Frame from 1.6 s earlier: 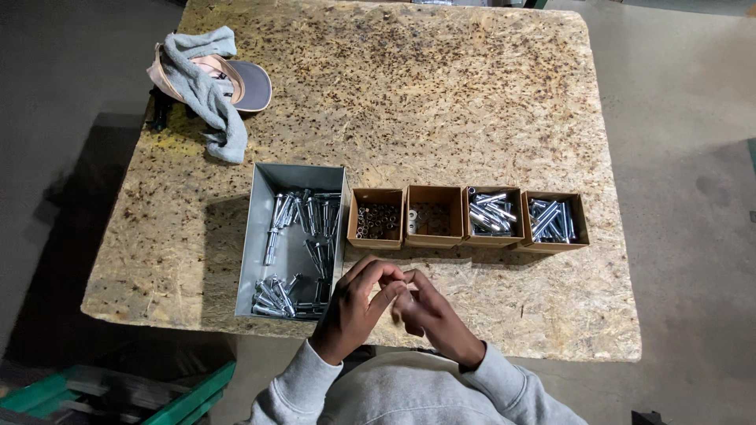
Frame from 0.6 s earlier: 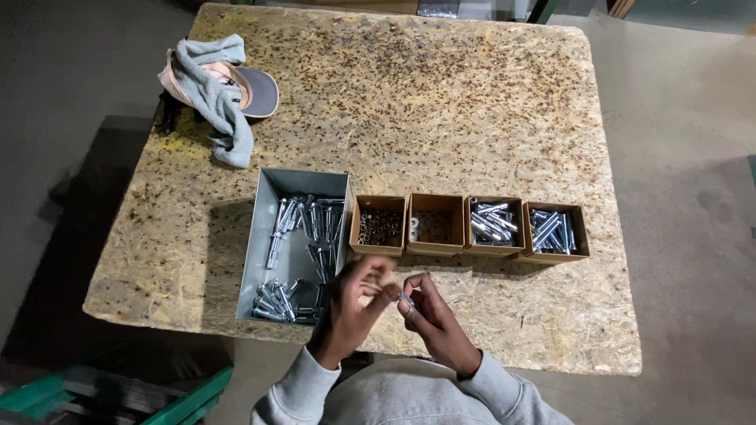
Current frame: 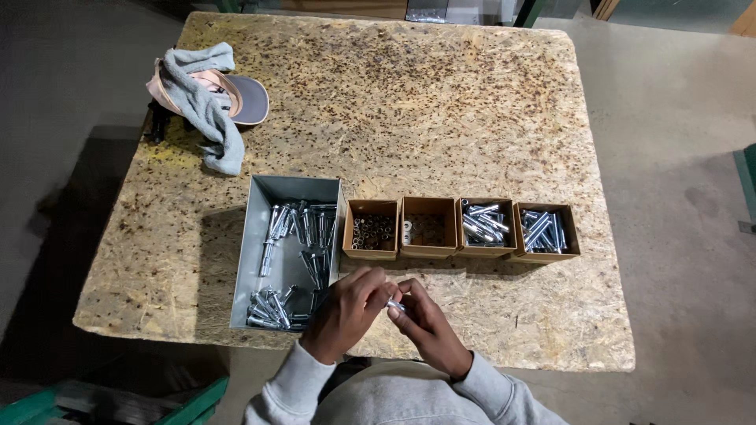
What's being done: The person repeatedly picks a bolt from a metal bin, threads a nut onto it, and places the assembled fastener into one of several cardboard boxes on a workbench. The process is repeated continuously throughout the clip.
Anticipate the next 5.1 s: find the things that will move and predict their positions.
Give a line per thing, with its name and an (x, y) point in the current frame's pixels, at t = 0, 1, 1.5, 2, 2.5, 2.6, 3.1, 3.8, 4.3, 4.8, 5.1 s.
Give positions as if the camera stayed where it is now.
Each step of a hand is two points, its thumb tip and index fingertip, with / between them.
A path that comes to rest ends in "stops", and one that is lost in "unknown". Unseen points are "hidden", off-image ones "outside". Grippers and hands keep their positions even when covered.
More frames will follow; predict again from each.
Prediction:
steel anchor bolt: (396, 306) (411, 291) (455, 293) (492, 293) (537, 276) (558, 255) hidden hidden hidden hidden hidden
steel anchor bolt: hidden hidden hidden hidden hidden hidden (291, 262) (342, 267) (400, 273) (408, 281) (408, 281)
shiny metal sleeve: hidden hidden hidden (484, 272) (469, 218) (469, 218) (469, 218) hidden hidden hidden hidden
left hand: (398, 290)/(378, 295) (390, 241)/(392, 216) (452, 266)/(454, 256) (493, 255)/(497, 251) (341, 217)/(335, 205) (314, 245)/(306, 243) (295, 269)/(295, 255) (354, 272)/(361, 272) (396, 270)/(400, 262) (405, 273)/(400, 271) (402, 270)/(398, 268)
right hand: (391, 309)/(396, 306) (413, 298)/(416, 299) (456, 298)/(457, 300) (494, 301)/(491, 303) (535, 287)/(536, 279) (555, 262)/(558, 251) (514, 266)/(529, 255) (453, 250)/(461, 230) (408, 280)/(398, 289) (401, 288)/(402, 275) (422, 264)/(402, 285)

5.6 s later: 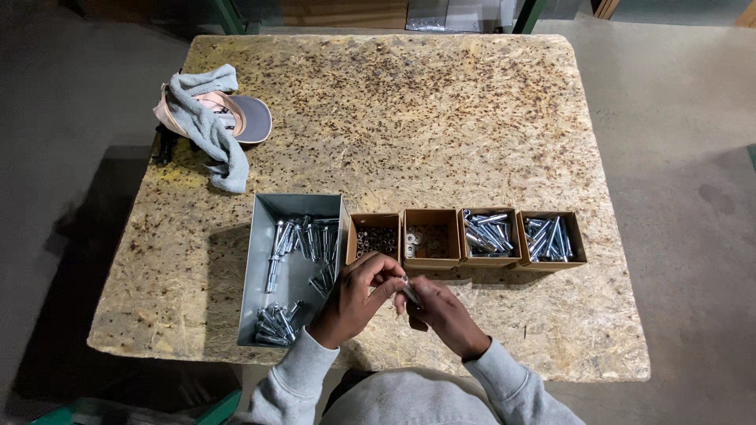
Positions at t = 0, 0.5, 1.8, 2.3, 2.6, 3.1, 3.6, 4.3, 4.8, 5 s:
steel anchor bolt: (410, 293) (407, 290) (442, 295) (439, 307) (412, 314) (386, 318) (406, 303) (453, 305) (502, 304) (533, 296)
shiny metal sleeve: hidden hidden hidden hidden hidden hidden hidden (432, 244) (490, 232) hidden
left hand: (404, 280)/(400, 278) (399, 269)/(392, 285) (366, 334)/(377, 325) (297, 392)/(311, 394) (292, 395)/(298, 390) (375, 324)/(379, 297) (403, 296)/(409, 292) (427, 232)/(430, 226) (474, 218)/(469, 201) (424, 225)/(421, 219)
right hand: (418, 282)/(399, 297) (403, 295)/(409, 292) (443, 299)/(440, 299) (442, 311)/(442, 317) (414, 310)/(410, 320) (394, 317)/(387, 319) (415, 311)/(403, 315) (457, 305)/(446, 316) (505, 310)/(487, 302) (534, 306)/(522, 295)

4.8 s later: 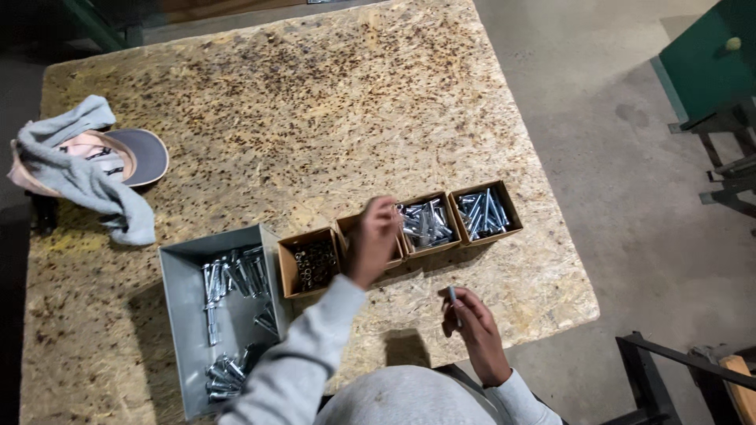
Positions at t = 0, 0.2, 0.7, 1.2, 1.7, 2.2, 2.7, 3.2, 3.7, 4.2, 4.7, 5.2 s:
steel anchor bolt: (452, 295) (481, 276) (515, 200) hidden hidden hidden hidden hidden hidden hidden hidden hidden
steel anchor bolt: hidden hidden hidden hidden hidden hidden hidden hidden hidden hidden (251, 322) (340, 330)
left hand: (404, 217)/(397, 198) (358, 234)/(355, 227) (386, 252)/(389, 247) (383, 247)/(382, 251) (382, 249)/(381, 254) (381, 247)/(385, 243) (377, 247)/(382, 245) (363, 270)/(369, 266) (295, 310)/(291, 310) (265, 325)/(259, 308) (263, 321)/(253, 312) (338, 325)/(332, 330)
right hand: (456, 301)/(438, 296) (483, 287)/(470, 277) (516, 212)/(516, 193) (503, 211)/(503, 188) (488, 250)/(484, 235) (466, 270)/(461, 257) (467, 280)/(459, 270) (456, 290)/(446, 283) (407, 307)/(397, 301) (396, 319)/(385, 317) (376, 327)/(366, 324) (342, 331)/(331, 320)

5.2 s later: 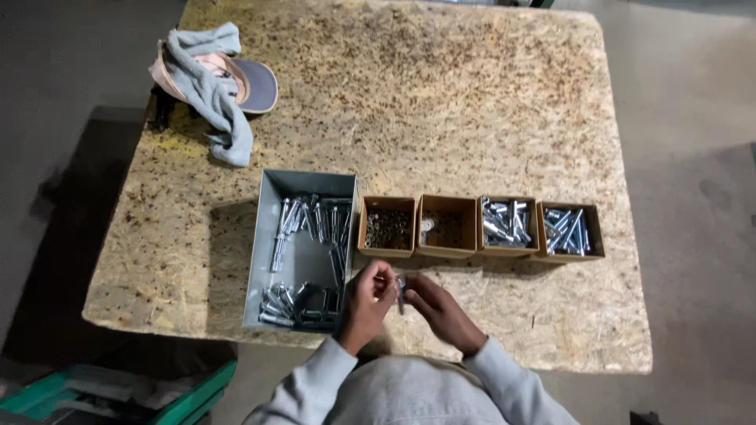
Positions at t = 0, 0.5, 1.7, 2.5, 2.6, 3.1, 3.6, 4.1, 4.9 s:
steel anchor bolt: (400, 294) (414, 301) (419, 289) (418, 285) (425, 289) (422, 288) (446, 294) (489, 305) (539, 278)
left hand: (399, 288)/(394, 291) (404, 295)/(409, 289) (409, 276)/(397, 287) (413, 272)/(399, 284) (413, 273)/(402, 283) (406, 263)/(395, 280) (457, 300)/(460, 277) (500, 290)/(505, 268) (466, 221)/(473, 200)
right hand: (404, 294)/(391, 283) (421, 291)/(408, 307) (431, 280)/(411, 296) (427, 283)/(414, 303) (413, 296)/(427, 288) (425, 287)/(417, 303) (450, 290)/(449, 308) (488, 297)/(477, 301) (534, 285)/(526, 276)

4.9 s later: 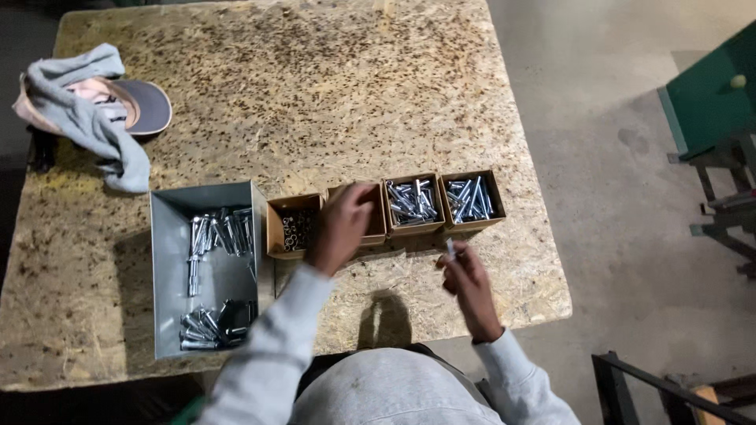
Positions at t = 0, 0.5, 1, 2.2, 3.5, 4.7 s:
left hand: (372, 207)/(375, 186) (239, 257)/(233, 237) (249, 236)/(223, 227) (336, 285)/(331, 282) (331, 285)/(323, 290) (341, 291)/(334, 286)
right hand: (445, 257)/(439, 249) (464, 205)/(475, 182) (390, 269)/(388, 249) (344, 288)/(342, 294) (333, 303)/(331, 297) (338, 308)/(337, 300)

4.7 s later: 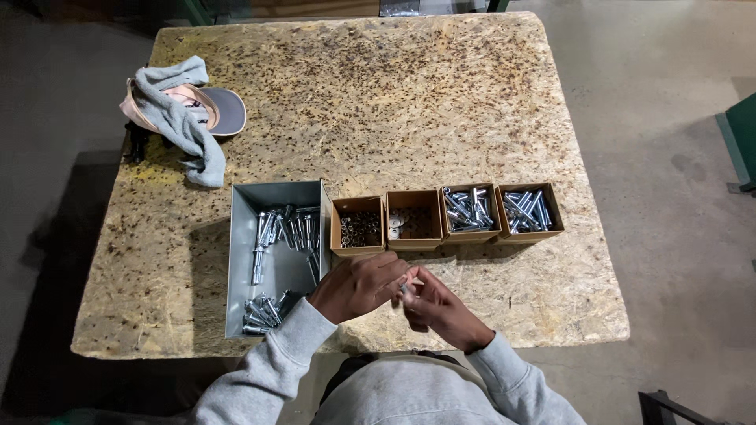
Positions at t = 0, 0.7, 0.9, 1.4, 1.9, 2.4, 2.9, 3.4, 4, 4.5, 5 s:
steel anchor bolt: (405, 289) (415, 288) (419, 284) (445, 281) (472, 286) (551, 250) hidden hidden hidden hidden hidden
steel anchor bolt: hidden hidden hidden hidden hidden hidden hidden (287, 222) (401, 289) stops
shiny metal sleeve: hidden hidden hidden hidden (469, 272) (428, 186) hidden hidden hidden hidden hidden
left hand: (404, 282)/(398, 277) (388, 249)/(382, 256) (373, 225)/(367, 234) (446, 260)/(449, 258) (474, 256)/(469, 256) (382, 215)/(384, 194) (284, 248)/(282, 228) (288, 242)/(286, 244) (384, 275)/(384, 246) (402, 285)/(397, 282) (399, 284)/(396, 281)
right hand: (401, 297)/(400, 290) (419, 285)/(412, 293) (422, 281)/(415, 286) (449, 275)/(438, 275) (480, 270)/(460, 273) (548, 254)/(541, 246) (535, 221)/(551, 203) (479, 257)/(487, 244) (401, 280)/(387, 285) (410, 282)/(408, 300) (412, 282)/(402, 310)

